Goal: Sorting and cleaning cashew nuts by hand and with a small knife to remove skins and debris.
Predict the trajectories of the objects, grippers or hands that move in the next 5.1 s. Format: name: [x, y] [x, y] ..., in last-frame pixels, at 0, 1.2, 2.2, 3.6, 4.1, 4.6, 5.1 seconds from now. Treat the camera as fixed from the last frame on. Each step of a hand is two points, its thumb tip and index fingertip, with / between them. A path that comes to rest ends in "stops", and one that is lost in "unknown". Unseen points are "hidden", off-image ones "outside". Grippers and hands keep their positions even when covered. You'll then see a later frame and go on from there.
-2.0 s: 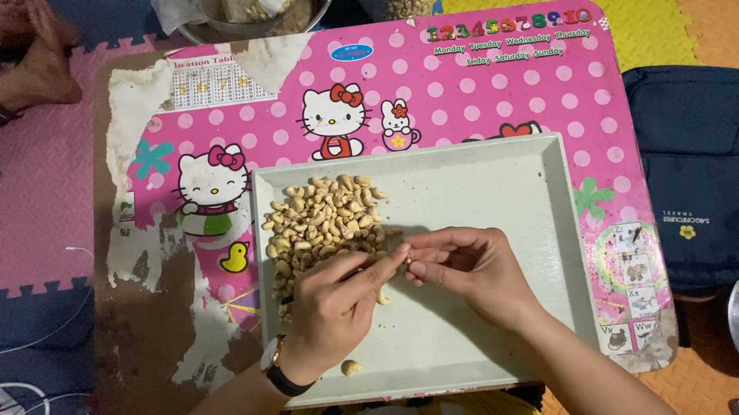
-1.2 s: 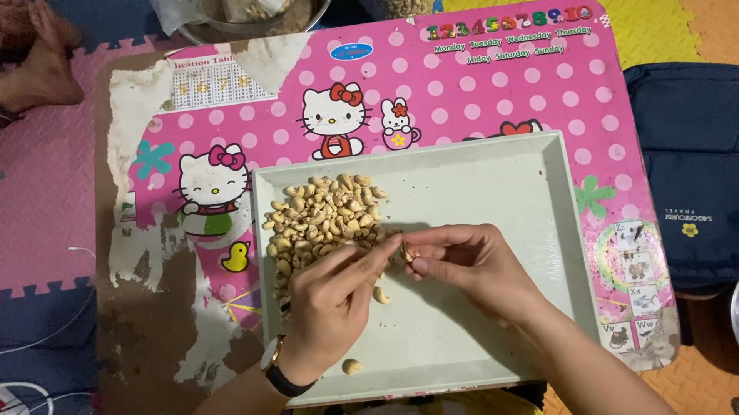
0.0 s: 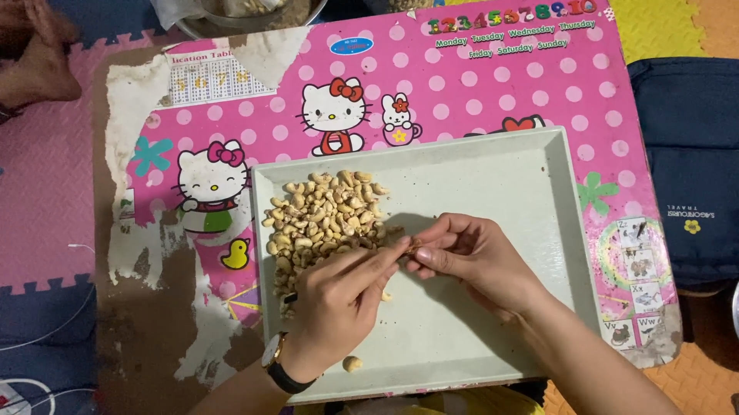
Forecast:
cashew nut: [411, 250] [436, 247] [444, 252] [446, 256] [443, 257] stops
small black-handled knife: [345, 277] hidden [371, 287] [374, 281] stops
left hand: [386, 270]/[406, 239] [392, 269]/[414, 241] [418, 281]/[440, 253] [413, 282]/[446, 253] [414, 279]/[444, 255] [410, 275]/[442, 249] [416, 276]/[440, 245]
right hand: [422, 255]/[419, 249] [449, 260]/[433, 236] [447, 272]/[447, 241] [448, 276]/[449, 244] [444, 278]/[446, 247] [445, 272]/[451, 243] [445, 274]/[444, 241]

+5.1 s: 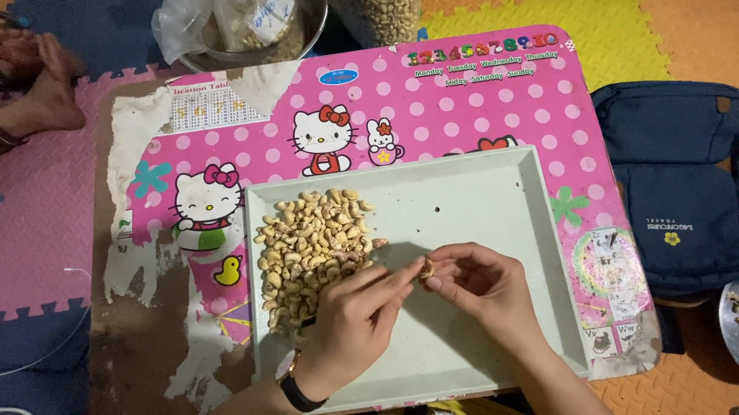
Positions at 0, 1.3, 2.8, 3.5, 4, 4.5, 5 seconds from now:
right hand: [432, 290]/[430, 258] [429, 291]/[431, 261] [435, 281]/[435, 267] [429, 287]/[430, 273] [435, 272]/[425, 257] [434, 273]/[421, 265] [434, 275]/[421, 266]

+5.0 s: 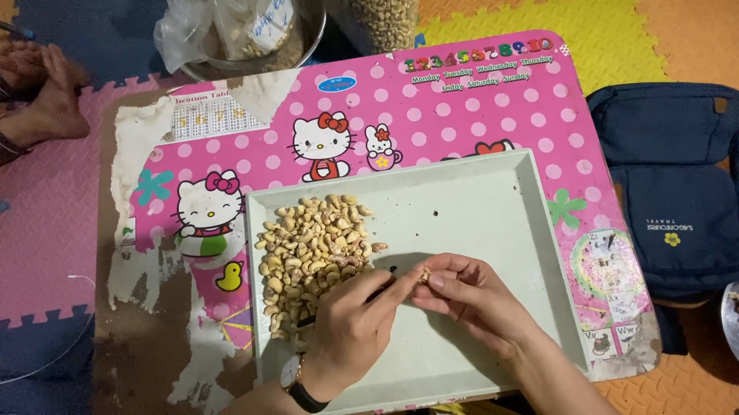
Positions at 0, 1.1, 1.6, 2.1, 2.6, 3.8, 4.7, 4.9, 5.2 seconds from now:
left hand: [394, 294]/[422, 266] [401, 297]/[425, 267] [399, 297]/[424, 271] [395, 296]/[420, 270] [401, 296]/[404, 278] [394, 298]/[420, 269] stops

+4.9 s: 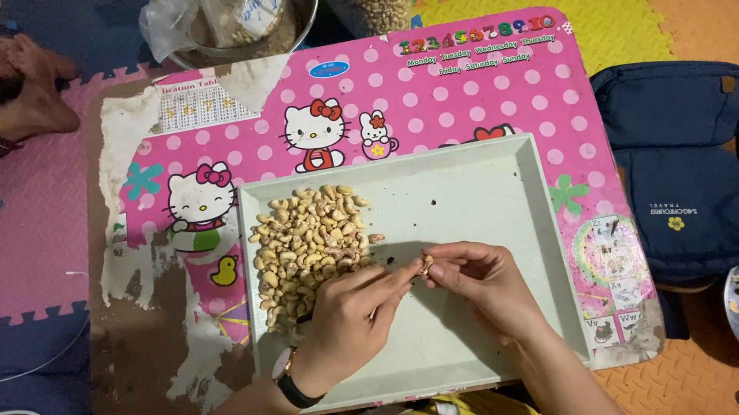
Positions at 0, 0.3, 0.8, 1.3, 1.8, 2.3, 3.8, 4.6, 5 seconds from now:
cashew nut: [427, 264] [426, 264] [425, 262] [425, 263] [427, 261] [428, 267] [426, 264] [427, 278] [425, 279]
left hand: [398, 291]/[421, 260] [399, 291]/[422, 261] [392, 288]/[418, 259] [401, 287]/[417, 262] [396, 285]/[419, 258] [399, 291]/[421, 264] [400, 285]/[395, 272] [398, 289]/[424, 259] [405, 296]/[424, 259]

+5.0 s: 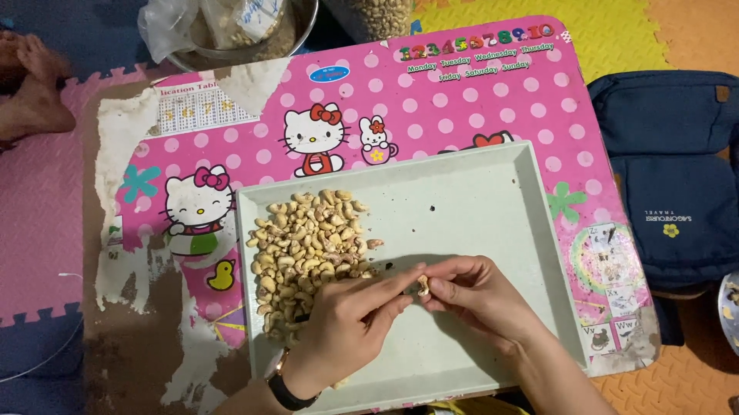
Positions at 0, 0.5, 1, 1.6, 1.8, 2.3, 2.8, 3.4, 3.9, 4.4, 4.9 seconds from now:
left hand: [404, 302]/[423, 265] [396, 292]/[421, 261] [395, 290]/[421, 262] [396, 303]/[419, 258] [403, 301]/[418, 258] [405, 305]/[425, 262] [402, 295]/[420, 259] [391, 287]/[419, 255] [402, 291]/[422, 253] [389, 287]/[419, 256] [403, 295]/[421, 256]

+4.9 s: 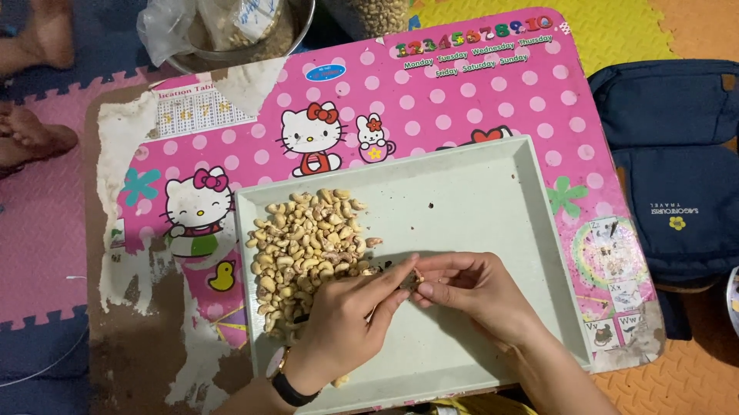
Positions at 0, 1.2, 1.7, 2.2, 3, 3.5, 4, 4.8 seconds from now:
left hand: [399, 294]/[416, 255] [388, 291]/[418, 261] [388, 285]/[414, 257] [399, 292]/[418, 259] [401, 296]/[420, 263] stops

